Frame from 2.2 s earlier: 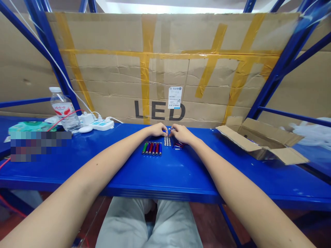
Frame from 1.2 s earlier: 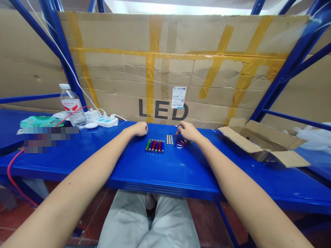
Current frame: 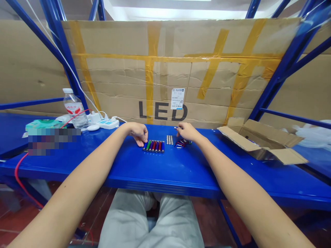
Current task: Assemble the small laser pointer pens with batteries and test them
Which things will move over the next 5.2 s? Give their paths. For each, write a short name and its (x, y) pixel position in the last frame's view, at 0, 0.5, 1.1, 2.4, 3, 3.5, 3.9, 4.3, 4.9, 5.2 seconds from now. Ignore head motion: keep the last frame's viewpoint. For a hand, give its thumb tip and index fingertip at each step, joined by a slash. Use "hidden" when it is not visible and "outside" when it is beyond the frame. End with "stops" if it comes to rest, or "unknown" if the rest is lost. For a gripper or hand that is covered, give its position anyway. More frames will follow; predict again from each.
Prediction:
carabiner clip with keyring: (178, 128) (178, 128) (171, 128) (183, 123) (199, 138) (200, 140) (198, 141) (196, 142) stops
left hand: (146, 143)/(146, 141) (147, 143)/(146, 141) (170, 131)/(172, 128) (155, 119)/(158, 119) (146, 133)/(146, 133) (144, 136)/(144, 138) (144, 137)/(144, 137) (144, 137)/(144, 137) (145, 137)/(145, 139) (146, 138)/(146, 140)
right hand: (177, 129)/(178, 132) (178, 129)/(178, 132) (168, 130)/(171, 134) (184, 123)/(179, 122) (198, 138)/(199, 139) (200, 143)/(200, 142) (200, 145)/(198, 144) (196, 144)/(198, 144) (197, 142)/(196, 142) (196, 138)/(195, 138)

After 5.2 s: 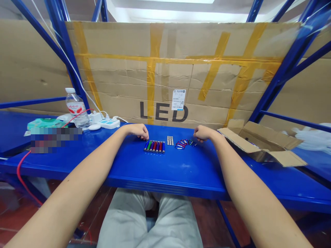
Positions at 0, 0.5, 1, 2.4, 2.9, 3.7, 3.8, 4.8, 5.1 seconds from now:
blue laser pointer pen: (164, 147) (164, 147) (164, 147) (164, 147) (164, 147) (163, 147) (164, 146) (187, 126) (186, 125)
left hand: (147, 138)/(147, 140) (148, 140)/(147, 141) (148, 132)/(147, 134) (145, 134)/(145, 133) (165, 136)/(166, 138) (162, 140)/(165, 141) (162, 139)/(164, 140) (167, 134)/(167, 136) (165, 134)/(173, 136)
right hand: (196, 139)/(196, 139) (196, 139)/(195, 139) (198, 136)/(198, 137) (195, 140)/(197, 140) (169, 141)/(168, 143) (167, 149)/(164, 151) (168, 150)/(166, 152) (185, 131)/(184, 130) (186, 129)/(185, 131)

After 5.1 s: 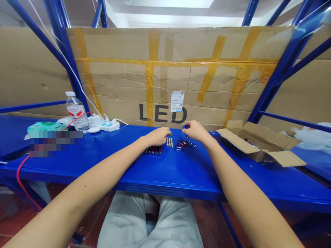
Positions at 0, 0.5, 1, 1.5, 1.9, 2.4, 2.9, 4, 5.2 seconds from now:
blue laser pointer pen: (185, 127) (184, 128) (182, 129) (176, 132) (173, 133) (175, 131) stops
small silver end cap: hidden (171, 137) (159, 140) stops
left hand: (165, 136)/(172, 137) (165, 138)/(171, 140) (148, 135)/(154, 137) (149, 139)/(152, 138) (148, 139)/(149, 140) (164, 128)/(166, 128) (169, 131)/(173, 131) (147, 139)/(148, 140) (161, 127)/(165, 125)
right hand: (185, 131)/(184, 133) (183, 132)/(182, 131) (182, 133)/(180, 131) (175, 137)/(175, 135) (171, 137)/(169, 136) (174, 134)/(171, 133) stops

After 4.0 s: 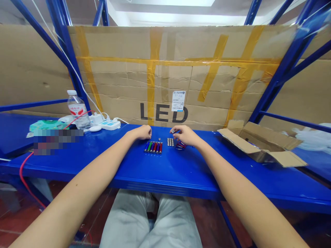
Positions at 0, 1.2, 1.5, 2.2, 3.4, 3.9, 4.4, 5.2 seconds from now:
small silver end cap: (160, 139) (160, 139) (160, 139) (160, 139) (159, 137) (166, 128) stops
left hand: (148, 138)/(149, 139) (162, 127)/(166, 124) (143, 137)/(148, 138) (146, 138)/(147, 138) (159, 136)/(161, 137) (166, 129)/(167, 130) stops

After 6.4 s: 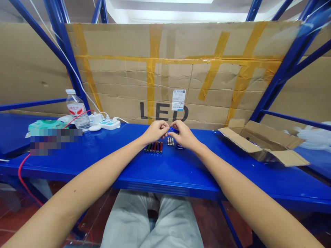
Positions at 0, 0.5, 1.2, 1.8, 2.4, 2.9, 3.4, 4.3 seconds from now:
blue laser pointer pen: (172, 128) (172, 128) (173, 128) (172, 134) (164, 123) (162, 123) (168, 127) (167, 129)
red carabiner clip with keyring: hidden hidden hidden hidden (180, 147) (177, 143) (177, 133) (177, 132)
left hand: (170, 128)/(169, 131) (170, 128)/(169, 131) (174, 135)/(175, 124) (174, 144)/(176, 127) (171, 131)/(167, 116) (170, 127)/(164, 117) (174, 130)/(172, 128) (172, 130)/(171, 133)
right hand: (171, 132)/(170, 129) (172, 130)/(173, 131) (173, 125)/(175, 126) (169, 128)/(174, 128) (178, 151)/(182, 149) (175, 142)/(181, 144) (171, 127)/(176, 130) (172, 121)/(175, 128)

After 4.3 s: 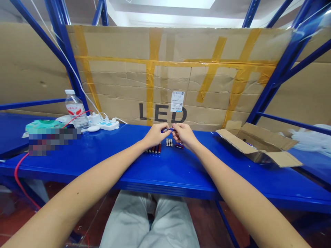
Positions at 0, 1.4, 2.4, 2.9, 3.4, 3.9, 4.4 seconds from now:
red carabiner clip with keyring: (175, 133) (174, 124) (174, 133) (176, 131) (178, 129) (178, 141) (179, 141)
left hand: (171, 131)/(169, 134) (173, 124)/(166, 127) (168, 130)/(170, 131) (170, 133)/(169, 128) (166, 125)/(163, 124) (169, 122)/(168, 124) (148, 111)/(162, 118)
right hand: (171, 123)/(173, 129) (174, 121)/(174, 122) (174, 129)/(171, 132) (175, 127)/(172, 127) (174, 126)/(174, 127) (169, 132)/(168, 134) (171, 133)/(173, 134)

